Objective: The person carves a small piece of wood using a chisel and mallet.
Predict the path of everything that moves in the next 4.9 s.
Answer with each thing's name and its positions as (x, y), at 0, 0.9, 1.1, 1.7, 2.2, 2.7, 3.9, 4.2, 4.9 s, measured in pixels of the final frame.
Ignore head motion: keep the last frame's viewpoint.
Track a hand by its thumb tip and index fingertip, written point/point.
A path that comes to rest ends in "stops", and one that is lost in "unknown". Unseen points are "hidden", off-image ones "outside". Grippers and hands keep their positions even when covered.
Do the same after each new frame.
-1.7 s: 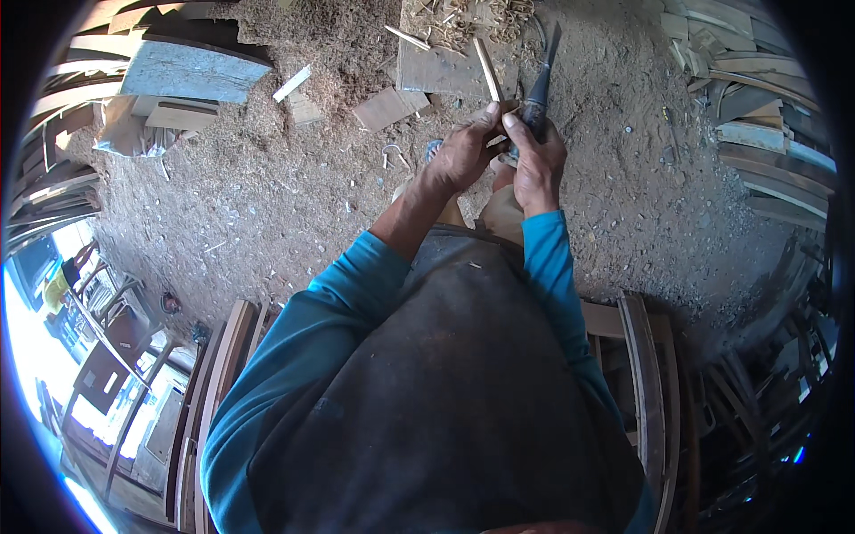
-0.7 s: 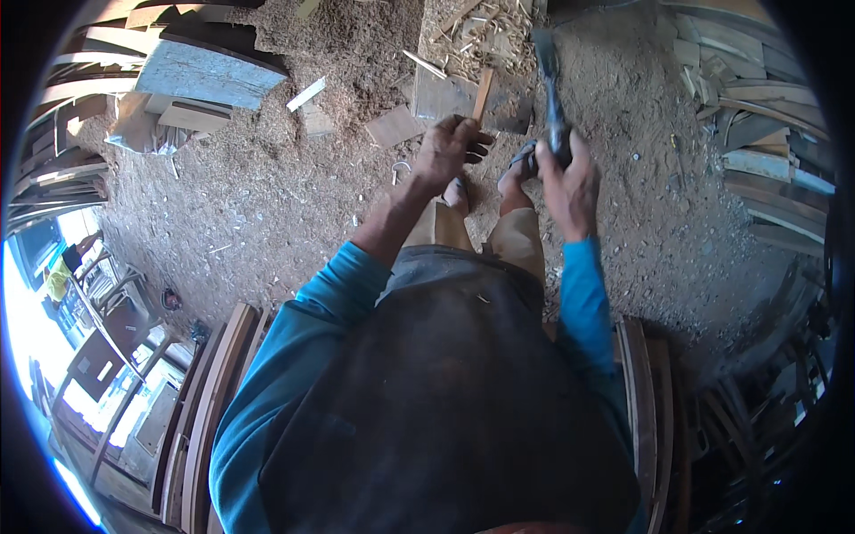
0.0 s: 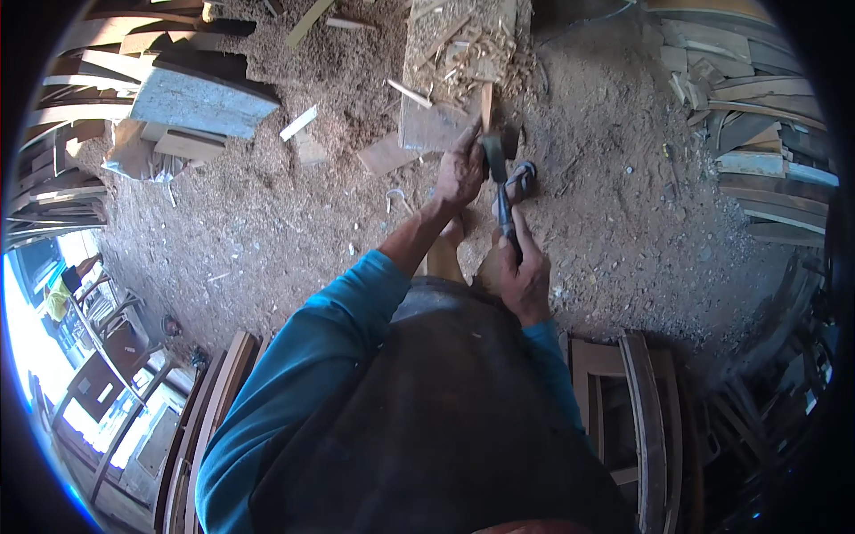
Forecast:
wide chisel with dark handle: (502, 200) (524, 165) (504, 198) (497, 182) (507, 169) (502, 173) (515, 144) (516, 178) (500, 186)
left hand: (481, 143)/(477, 121) (480, 129)/(486, 114) (472, 127)/(479, 114) (481, 130)/(488, 119) (482, 128)/(485, 116) (485, 131)/(484, 121) (493, 134)/(494, 130) (485, 131)/(491, 133) (481, 127)/(496, 130)
right hand: (507, 243)/(517, 210) (512, 206)/(527, 175) (498, 238)/(517, 205) (494, 216)/(507, 187) (499, 201)/(513, 173) (499, 202)/(513, 171) (514, 174)/(522, 149) (516, 226)/(524, 196) (502, 224)/(512, 194)

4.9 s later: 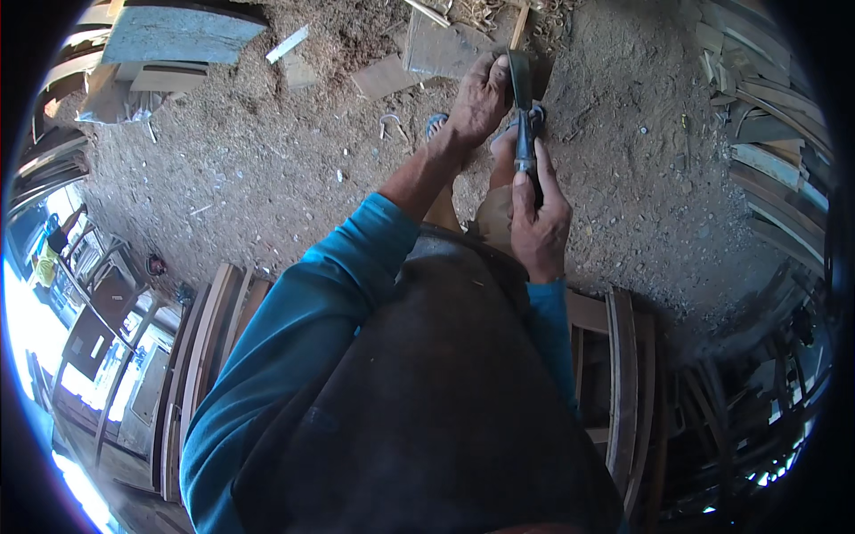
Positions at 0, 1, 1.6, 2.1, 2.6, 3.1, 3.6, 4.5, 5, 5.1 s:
wide chisel with dark handle: (524, 127) (532, 104) (535, 132) (533, 77) (561, 128) (542, 143) (539, 142) (540, 115) (553, 86) (550, 109)
left hand: (509, 56)/(525, 62) (513, 59)/(527, 63) (503, 53)/(518, 73) (516, 59)/(518, 65) (513, 64)/(528, 79) (514, 65)/(521, 79) (515, 65)/(524, 72) (518, 63)/(527, 73) (520, 59)/(529, 63) (515, 57)/(525, 59)
right hand: (522, 172)/(536, 138) (531, 140)/(545, 109) (527, 180)/(543, 149) (525, 114)/(544, 83) (554, 190)/(573, 147) (539, 202)/(557, 163) (538, 194)/(553, 160) (537, 161)/(553, 129) (540, 140)/(556, 110) (538, 161)/(555, 129)

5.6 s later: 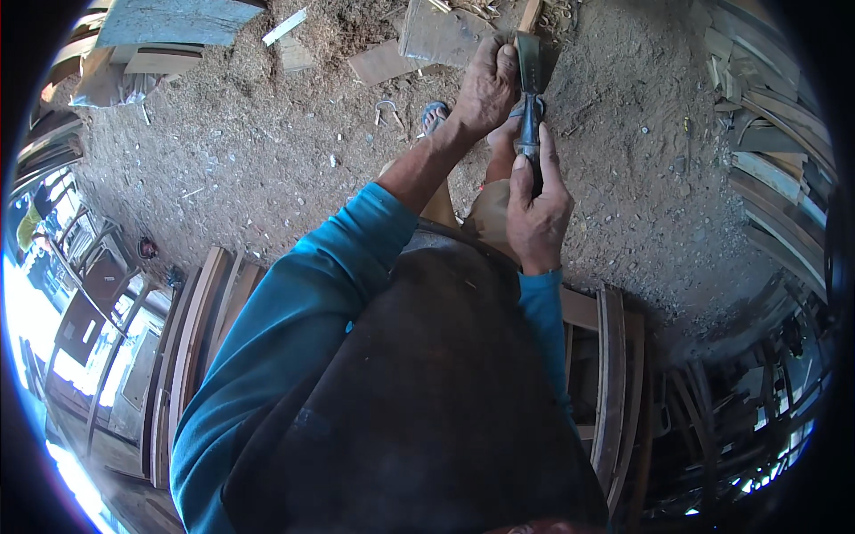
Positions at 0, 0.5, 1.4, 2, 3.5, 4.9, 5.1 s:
wide chisel with dark handle: (530, 112) (551, 95) (547, 72) (548, 100) (558, 88) (540, 103) (536, 114)
left hand: (513, 47)/(521, 44) (512, 43)/(522, 47) (511, 38)/(529, 64) (522, 39)/(533, 50) (515, 38)/(536, 54) (509, 39)/(530, 66) (508, 40)/(525, 65)
right hand: (524, 154)/(545, 120) (543, 143)/(559, 110) (539, 120)/(554, 94) (545, 144)/(559, 113) (547, 128)/(554, 103) (536, 145)/(546, 117) (536, 147)/(551, 117)

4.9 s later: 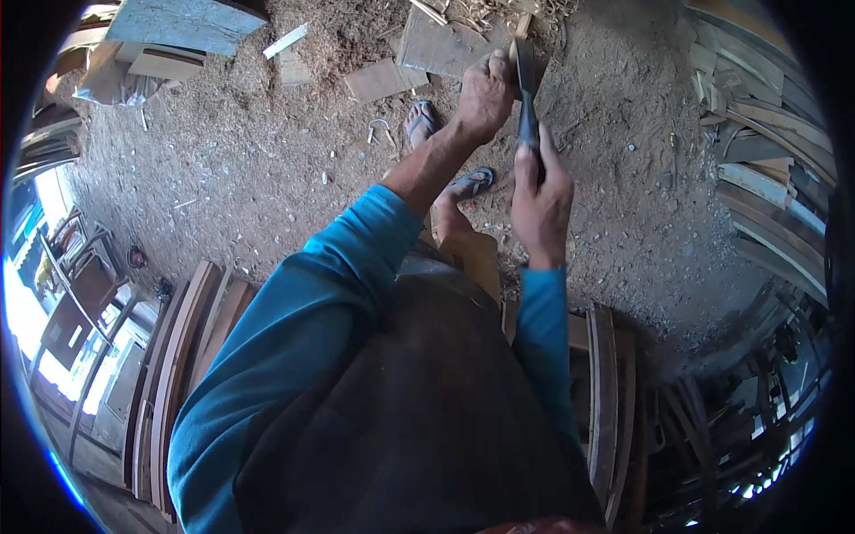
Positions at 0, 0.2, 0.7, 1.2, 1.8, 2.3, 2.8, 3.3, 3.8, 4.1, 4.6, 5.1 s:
small wooden stick: (521, 31) (518, 39) (518, 42) (520, 48) (522, 46) (520, 45) (523, 49) (522, 49) (524, 35) (520, 52) (532, 48) (518, 51)
wide chisel with dark handle: (528, 112) (524, 123) (543, 92) (538, 85) (545, 94) (540, 133) (543, 128) (544, 104) (535, 121) (542, 107) (539, 145) (530, 138)
left hand: (499, 55)/(519, 80) (498, 55)/(514, 80) (507, 52)/(521, 80) (510, 57)/(522, 82) (514, 60)/(522, 78) (503, 56)/(521, 76) (508, 56)/(525, 81) (512, 55)/(523, 85) (509, 55)/(521, 84) (515, 61)/(529, 77) (515, 64)/(526, 87) (510, 60)/(516, 76)
right hand: (524, 151)/(533, 126) (524, 153)/(539, 126) (537, 129)/(548, 112) (535, 118)/(553, 96) (543, 147)/(556, 116) (534, 189)/(560, 153) (537, 176)/(558, 143) (536, 160)/(557, 126) (533, 164)/(554, 128) (533, 163)/(556, 126) (533, 190)/(556, 155) (521, 187)/(547, 150)

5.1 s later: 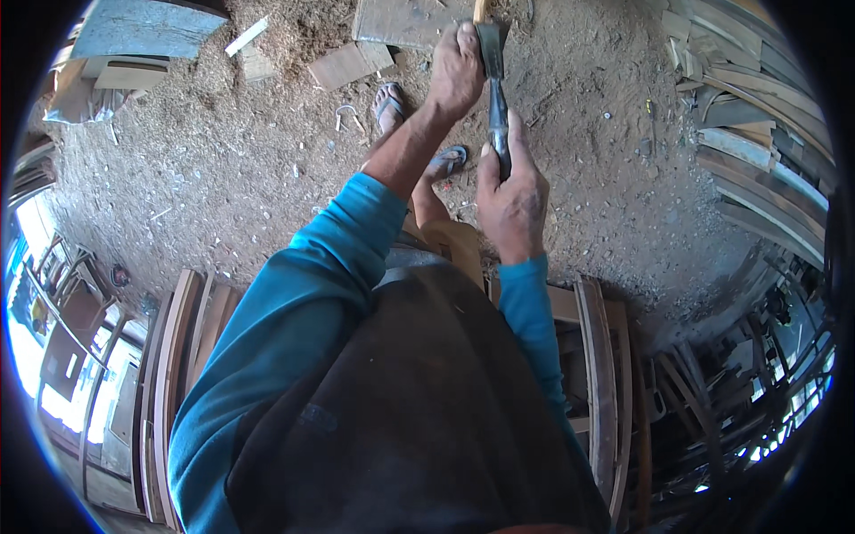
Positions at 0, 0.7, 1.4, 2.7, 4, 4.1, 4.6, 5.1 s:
wide chisel with dark handle: (497, 99) (506, 68) (523, 57) (519, 65) (486, 39) (493, 50) (496, 45) (497, 42)
left hand: (470, 22)/(479, 41) (473, 20)/(488, 41) (482, 30)/(492, 42) (483, 32)/(487, 45) (476, 41)/(470, 34) (475, 41)/(467, 26) (478, 39)/(471, 23) (481, 42)/(472, 19)
right hand: (491, 151)/(516, 111) (501, 118)/(522, 80) (521, 101)/(541, 71) (517, 112)/(535, 85) (482, 75)/(508, 44) (487, 89)/(512, 59) (492, 90)/(515, 60) (493, 81)/(516, 50)

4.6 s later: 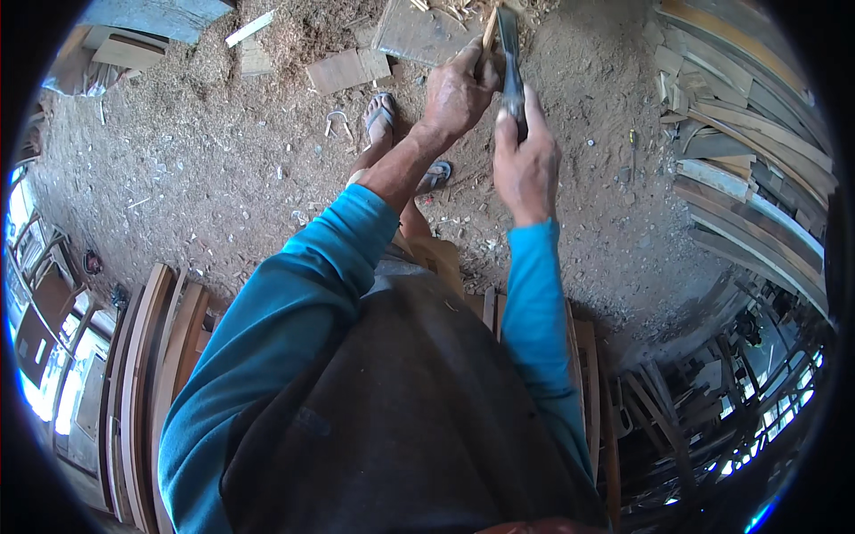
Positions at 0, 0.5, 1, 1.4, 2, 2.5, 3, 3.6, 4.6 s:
small wooden stick: (489, 32) (497, 34) (497, 35) (500, 36) (505, 78) (526, 115) (532, 124) (494, 32) (498, 38)
wide chisel with dark handle: (513, 75) (515, 72) (510, 70) (515, 69) (552, 97) (588, 117) (603, 94) (523, 127) (516, 68)
left hand: (493, 65)/(487, 47) (495, 67)/(489, 44) (499, 69)/(490, 40) (500, 66)/(491, 45) (508, 111)/(520, 118) (502, 76)/(505, 76) (492, 134)/(496, 133) (489, 53)/(493, 52) (493, 51)/(499, 37)
right hand: (505, 117)/(528, 91) (506, 108)/(530, 81) (499, 111)/(527, 84) (506, 106)/(524, 85) (520, 128)/(521, 120) (559, 152)/(556, 144) (579, 125)/(571, 116) (509, 177)/(531, 151) (509, 113)/(524, 87)

